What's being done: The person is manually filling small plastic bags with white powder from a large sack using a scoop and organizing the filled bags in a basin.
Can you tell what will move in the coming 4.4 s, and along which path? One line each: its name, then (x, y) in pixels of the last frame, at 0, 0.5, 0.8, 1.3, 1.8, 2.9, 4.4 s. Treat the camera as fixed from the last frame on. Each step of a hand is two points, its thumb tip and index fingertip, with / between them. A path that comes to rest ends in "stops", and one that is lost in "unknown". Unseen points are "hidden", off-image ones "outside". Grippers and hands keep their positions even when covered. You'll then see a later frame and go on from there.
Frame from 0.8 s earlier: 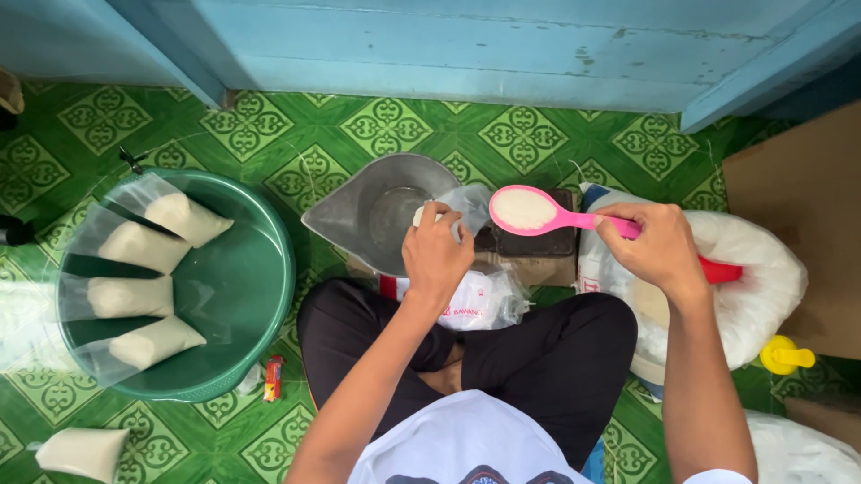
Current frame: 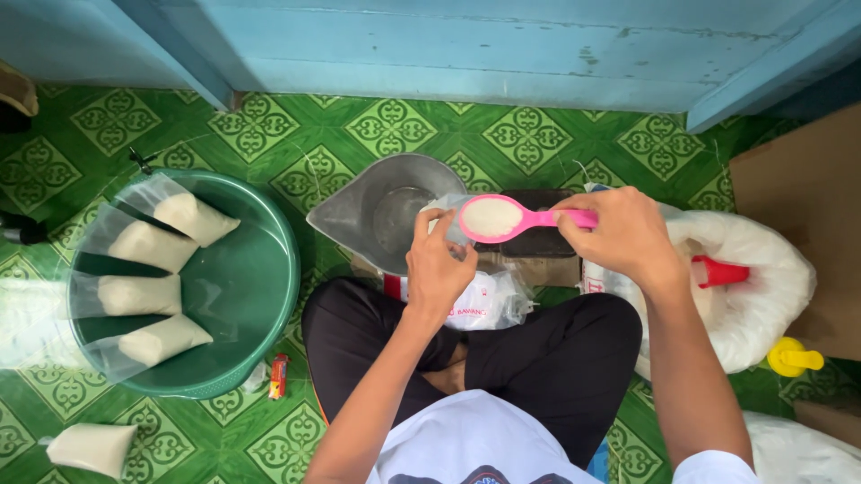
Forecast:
pink plastic scoop: (526, 218) (510, 218) (502, 217) (487, 213) (483, 213) (483, 211) (497, 210)
left hand: (467, 251)/(454, 214) (468, 254)/(455, 216) (468, 252)/(457, 214) (471, 251)/(459, 211) (434, 247)/(429, 214) (380, 268)/(380, 247) (403, 287)/(396, 261)
right hand: (562, 220)/(555, 213) (541, 220)/(538, 213) (530, 218)/(530, 212) (509, 213)/(507, 209) (507, 212)/(506, 210) (500, 214)/(501, 208) (523, 213)/(523, 208)

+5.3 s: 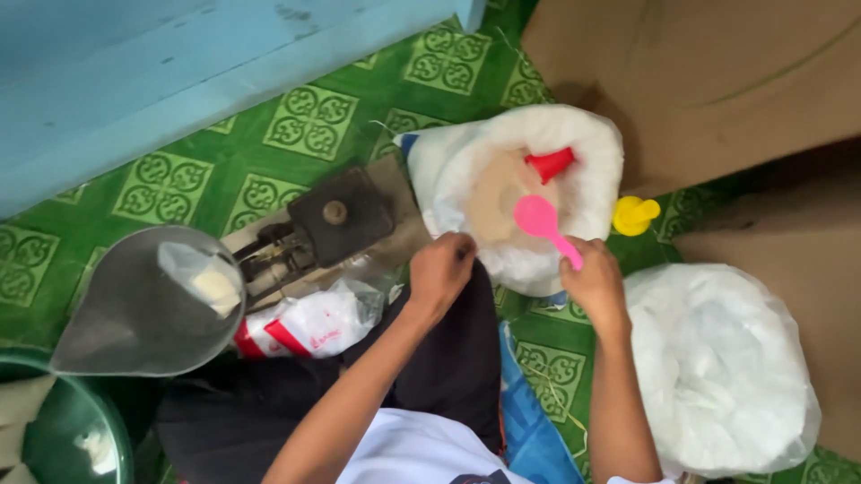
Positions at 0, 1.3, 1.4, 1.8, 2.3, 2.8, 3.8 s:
pink plastic scoop: (549, 230) (515, 233) stops
small clear plastic bag of white powder: (203, 278) (203, 278) (203, 278) (215, 262) (161, 301) (183, 296) (214, 285)
left hand: (472, 253)/(470, 248) (312, 322)/(290, 301) (257, 314)/(230, 300) (211, 261)/(157, 245) (113, 313)/(81, 281) (140, 314)/(113, 273) (213, 307)/(182, 279)
right hand: (564, 260)/(566, 241) (436, 240)/(454, 201) (369, 246)/(375, 216) (241, 252)/(245, 244) (164, 269)/(169, 264) (207, 263)/(213, 259) (208, 282)/(203, 258)

